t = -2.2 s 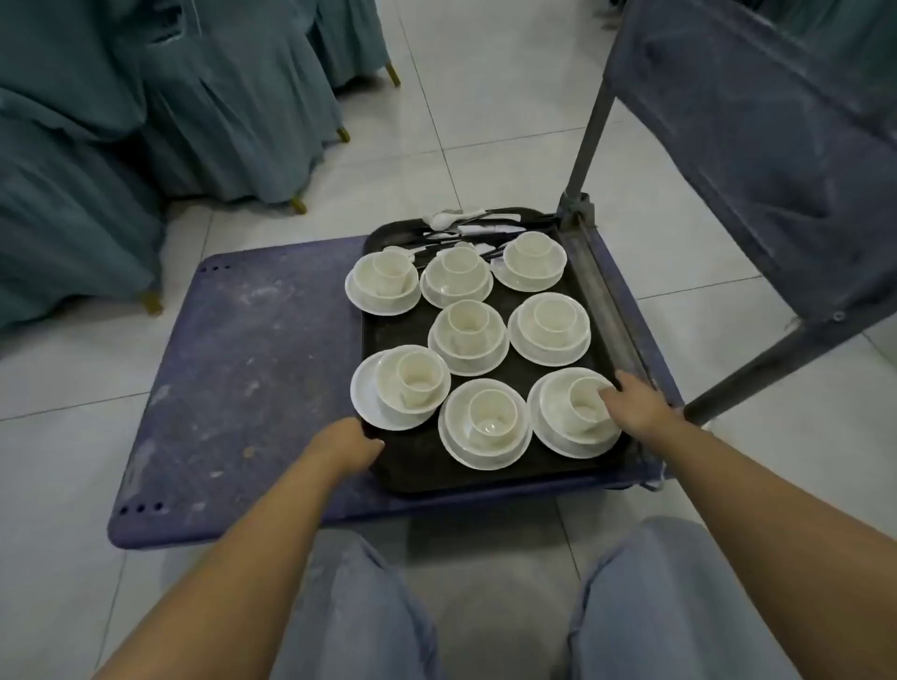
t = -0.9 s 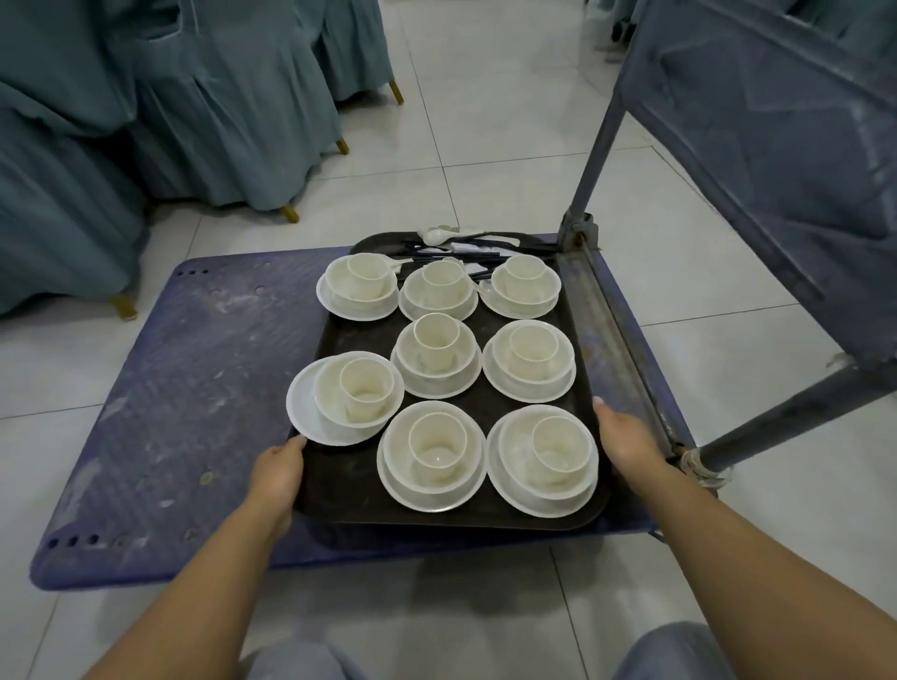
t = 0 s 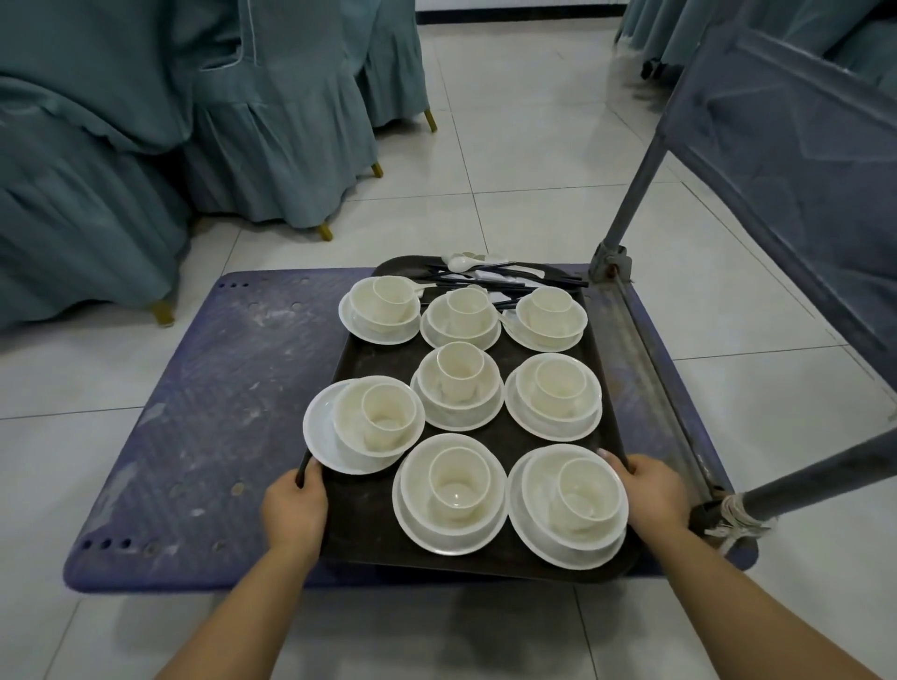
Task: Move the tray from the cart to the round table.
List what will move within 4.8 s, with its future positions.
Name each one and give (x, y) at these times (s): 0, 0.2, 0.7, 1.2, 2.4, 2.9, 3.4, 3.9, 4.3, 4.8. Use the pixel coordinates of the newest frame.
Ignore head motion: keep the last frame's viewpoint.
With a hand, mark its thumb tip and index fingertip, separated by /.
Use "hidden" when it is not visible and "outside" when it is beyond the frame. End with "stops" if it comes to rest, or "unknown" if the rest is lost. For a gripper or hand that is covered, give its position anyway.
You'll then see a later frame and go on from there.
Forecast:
dark rectangular serving tray: (469, 414) (453, 392) (310, 106) hidden hidden hidden hidden hidden hidden hidden
small white plate: (541, 338) (534, 307) outside hidden hidden hidden hidden hidden hidden hidden
small white bowl: (549, 320) (544, 284) outside hidden hidden hidden hidden hidden hidden hidden
small white cup: (551, 308) (543, 272) outside hidden hidden hidden hidden hidden hidden hidden
left hand: (311, 459)/(321, 496) (276, 446)/(289, 484) outside unknown
right hand: (603, 448)/(622, 492) (599, 426)/(622, 473) (645, 165)/(704, 239) unknown

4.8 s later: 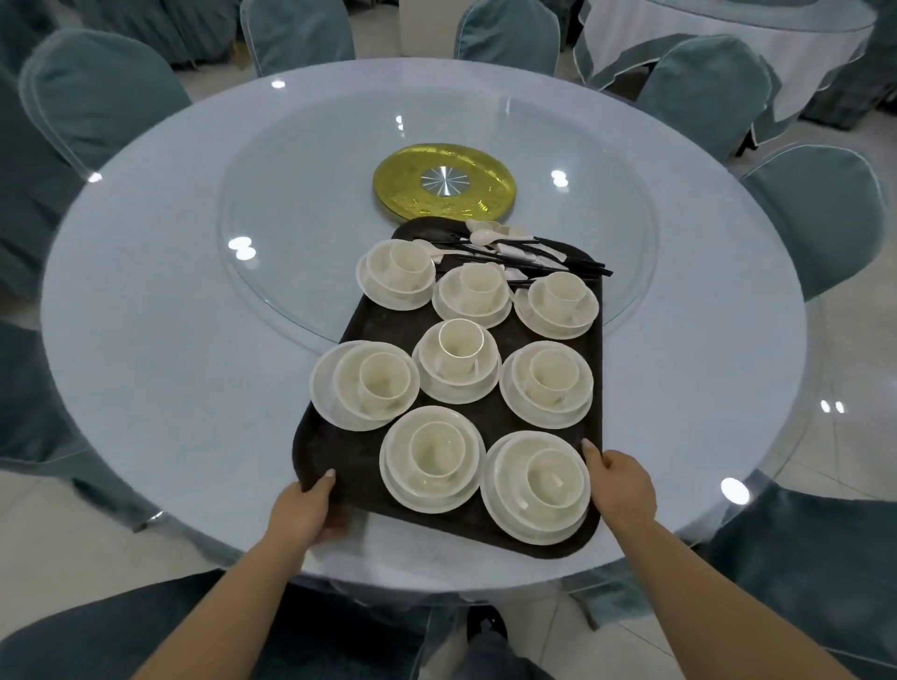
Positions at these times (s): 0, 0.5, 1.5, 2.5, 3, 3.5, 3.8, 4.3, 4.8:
dark rectangular serving tray: (462, 381) (427, 392) (437, 386) (454, 388) (445, 366) (446, 323) (440, 316) (441, 320) (437, 305)
small white plate: (555, 324) (532, 346) (546, 344) (553, 340) (540, 341) (527, 328) (523, 324) (523, 331) (514, 328)
small white bowl: (562, 306) (539, 329) (549, 329) (553, 327) (539, 328) (528, 318) (525, 314) (526, 320) (518, 316)
small white cup: (563, 294) (542, 318) (551, 318) (553, 316) (541, 320) (533, 310) (530, 306) (531, 312) (523, 307)
left hand: (332, 471)/(333, 487) (321, 493)/(322, 496) (313, 492)/(324, 520) (310, 486)/(344, 517) (281, 442)/(308, 464) (275, 347)/(283, 355) (272, 339)/(275, 345) (291, 381)/(302, 393) (251, 318)/(281, 352)
right hand: (589, 441)/(601, 484) (536, 470)/(538, 516) (532, 406)/(536, 433) (564, 251)/(568, 248) (574, 260)/(573, 273) (593, 270)/(586, 274) (598, 281)/(585, 277) (595, 284)/(597, 278) (594, 283)/(599, 281)

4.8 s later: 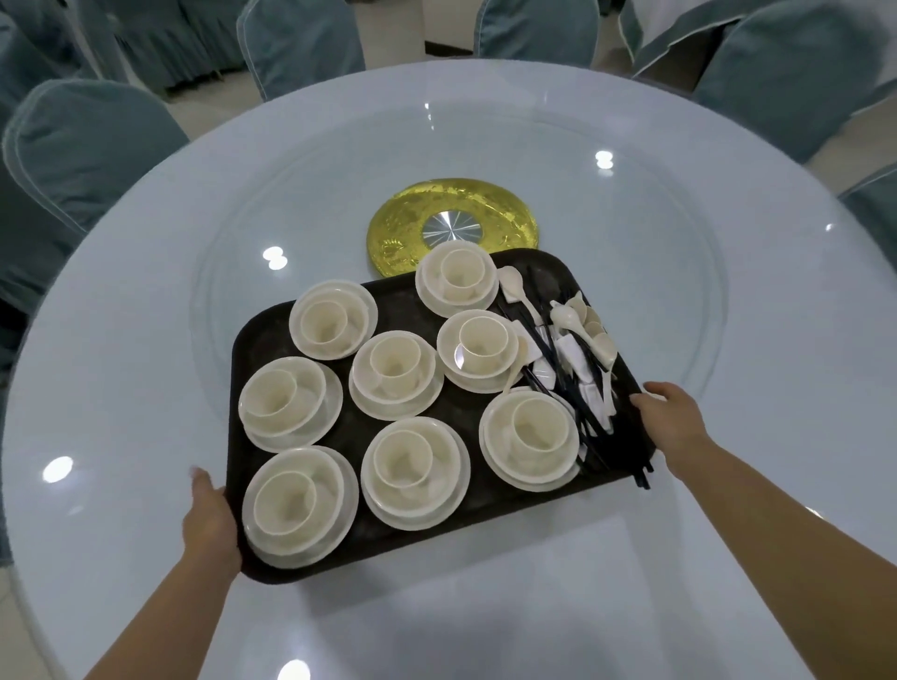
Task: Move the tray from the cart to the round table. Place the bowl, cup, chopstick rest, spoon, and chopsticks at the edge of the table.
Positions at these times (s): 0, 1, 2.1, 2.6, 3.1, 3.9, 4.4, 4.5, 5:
dark rectangular serving tray: (435, 409) (431, 378) (439, 337) (454, 338) stops
small white plate: (528, 453) (517, 434) (518, 397) (521, 397) (523, 394) (512, 426) (480, 523) (464, 549) (360, 628)
small white bowl: (533, 437) (521, 419) (521, 381) (523, 381) (524, 376) (511, 407) (477, 506) (461, 534) (354, 606)
small white cup: (540, 425) (527, 408) (525, 372) (526, 370) (527, 367) (513, 394) (480, 492) (464, 522) (362, 591)
left hand: (197, 466)/(246, 484) (235, 473)/(248, 477) (270, 469)/(272, 484) (461, 426)/(464, 429) (506, 416)/(512, 422) (480, 454)/(485, 458) (430, 549)/(436, 564) (411, 574)/(416, 590) (299, 653)/(304, 658)
right hand: (636, 394)/(642, 383) (644, 422)/(638, 398) (635, 391)/(651, 369) (615, 424)/(615, 394) (571, 442)/(545, 423) (571, 389)/(564, 374) (519, 444)/(508, 472) (502, 467)/(492, 496) (402, 558)/(397, 582)

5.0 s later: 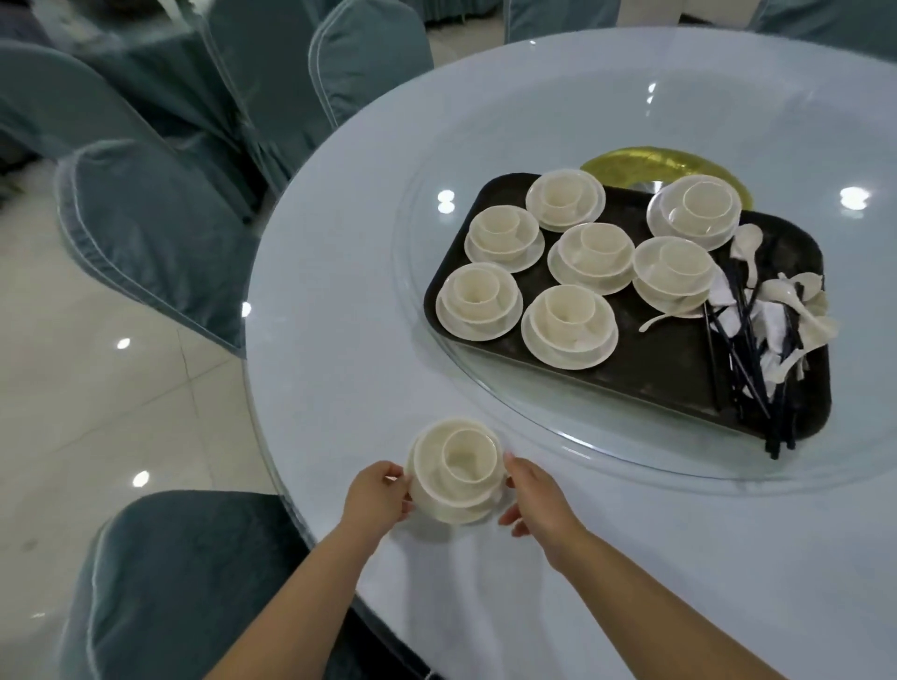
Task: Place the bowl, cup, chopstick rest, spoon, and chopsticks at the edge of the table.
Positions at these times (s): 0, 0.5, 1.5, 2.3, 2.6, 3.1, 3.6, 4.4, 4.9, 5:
small white plate: (457, 484) (421, 458) (439, 451) stops
small white bowl: (458, 465) (421, 443) (427, 448) (427, 448) (439, 447) (433, 444) (427, 434) (436, 422) (424, 432) (424, 432)
small white cup: (468, 457) (425, 434) (428, 435) (521, 439) stops
left hand: (403, 479)/(406, 484) (385, 466)/(378, 428) (399, 444)/(412, 425) (502, 450)/(502, 428) (434, 437)/(439, 416) (404, 452)/(383, 432) (387, 433)/(369, 410) (449, 398)/(440, 370) (614, 378)/(608, 353) (633, 381)/(630, 362)
right hand: (509, 449)/(497, 467) (461, 444)/(459, 442) (458, 458)/(443, 424) (537, 466)/(537, 431) (539, 508)/(533, 492) (469, 497)/(460, 463) (481, 499)/(463, 492) (579, 473)/(559, 476) (773, 390)/(768, 388) (785, 384)/(780, 380)

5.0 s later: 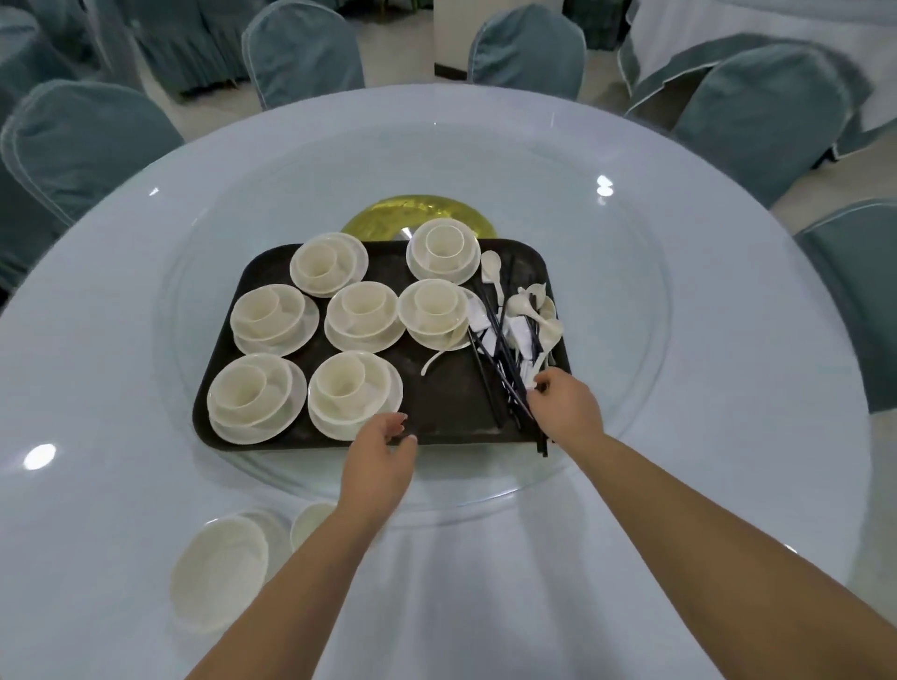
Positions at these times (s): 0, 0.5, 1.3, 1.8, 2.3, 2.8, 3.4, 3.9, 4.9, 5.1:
small white cup: (311, 529) (311, 529) (311, 529) (311, 529) (311, 529) (311, 529) (311, 529) (304, 545) stops
white chopstick rest: (520, 336) (520, 330) (496, 331) (404, 490) (350, 623) (333, 603) stops
left hand: (410, 436)/(406, 416) (455, 427)/(454, 416) (446, 428)/(451, 416) (377, 483)/(387, 484) (319, 621)/(326, 623) (303, 641)/(329, 611) (308, 639)/(333, 613) (298, 633)/(301, 598) (435, 450)/(440, 456) (474, 428)/(478, 433)
right hand: (536, 389)/(535, 384) (533, 352)/(533, 361) (503, 346)/(513, 362) (448, 505)/(429, 481) (382, 615)/(381, 607) (368, 591)/(367, 586) (368, 575)/(374, 565) (329, 554)/(334, 526) (540, 405)/(536, 403) (559, 380)/(555, 403)

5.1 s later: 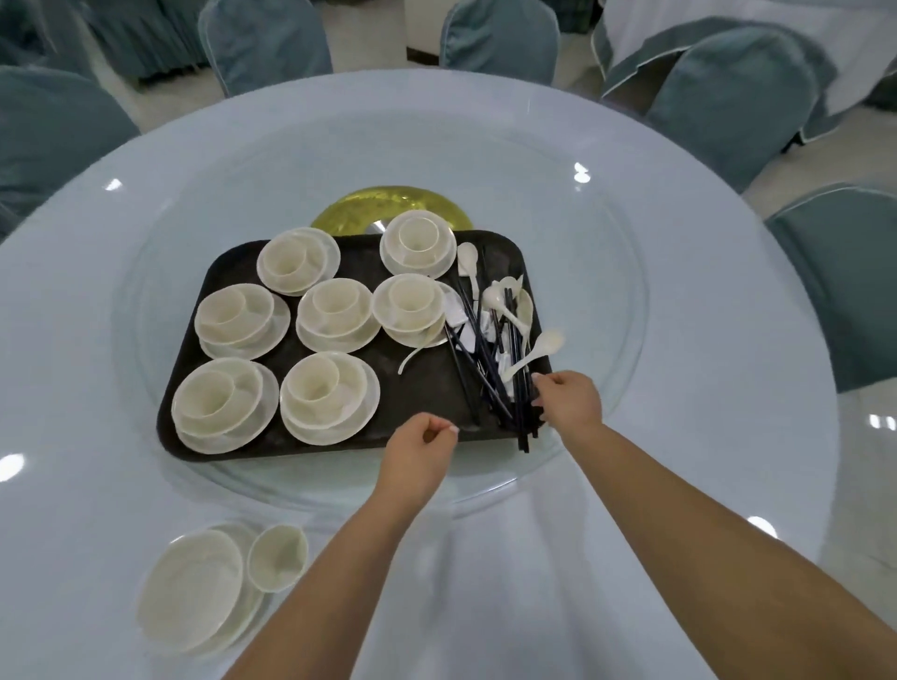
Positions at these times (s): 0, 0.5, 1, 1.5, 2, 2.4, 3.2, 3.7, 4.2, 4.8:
white chopstick rest: (310, 609) (310, 609) (310, 609) (323, 611) (336, 613) (329, 603) (325, 620) stops
white soup spoon: (537, 352) (537, 347) (460, 392) (320, 573) (287, 648) (280, 647) (286, 648) (290, 646) (290, 655) (290, 655)
left hand: (452, 428)/(456, 434) (460, 427)/(465, 430) (425, 466)/(424, 453) (313, 617)/(341, 621) outside/(289, 679) outside outside outside (199, 639)/(215, 646) (333, 471)/(344, 474)
right hand: (537, 374)/(534, 398) (523, 351)/(525, 368) (452, 408)/(457, 422) (320, 594)/(331, 608) (320, 630)/(337, 597) (332, 614)/(329, 583) (324, 636)/(326, 597) (329, 639)/(329, 594) (367, 580)/(367, 551) (506, 404)/(514, 394)

